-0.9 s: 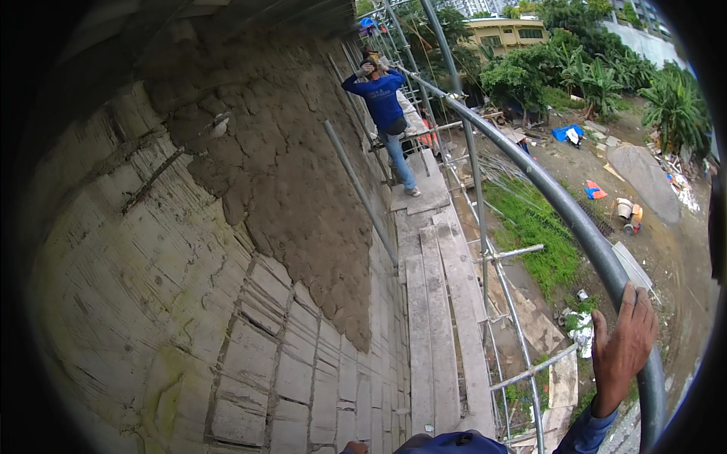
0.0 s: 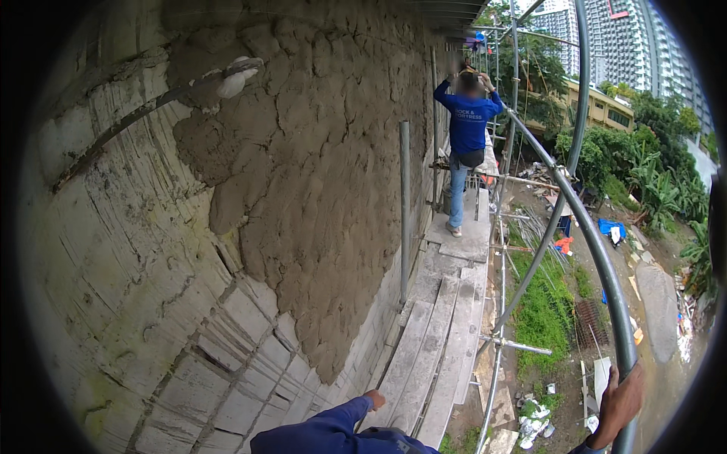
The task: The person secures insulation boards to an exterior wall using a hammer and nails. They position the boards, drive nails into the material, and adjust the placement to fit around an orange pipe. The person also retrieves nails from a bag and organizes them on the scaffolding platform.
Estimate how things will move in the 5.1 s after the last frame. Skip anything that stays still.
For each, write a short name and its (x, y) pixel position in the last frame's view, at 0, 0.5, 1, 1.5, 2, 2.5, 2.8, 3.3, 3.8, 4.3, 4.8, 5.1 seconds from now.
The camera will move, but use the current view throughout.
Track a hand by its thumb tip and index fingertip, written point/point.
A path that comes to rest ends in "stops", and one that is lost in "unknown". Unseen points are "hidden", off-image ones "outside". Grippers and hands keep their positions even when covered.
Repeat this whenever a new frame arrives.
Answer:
left hand: (383, 404)/(382, 404) (360, 396)/(358, 399) (377, 381)/(375, 385) (419, 293)/(415, 295) (559, 191)/(562, 189) (591, 222)/(592, 223) (596, 229)/(598, 230) (593, 216)/(596, 216) (594, 220)/(598, 217) (584, 196)/(587, 195) (416, 136)/(402, 130) (417, 158)/(402, 152)
right hand: (620, 375)/(640, 367) (632, 359)/(646, 361) (603, 272)/(617, 265) (572, 224)/(589, 209) (572, 222)/(588, 207) (577, 217)/(589, 215) (602, 227)/(605, 232) (608, 265)/(608, 268) (617, 256)/(616, 257) (571, 209)/(578, 215) (566, 205)/(572, 211) (571, 215)/(577, 219)

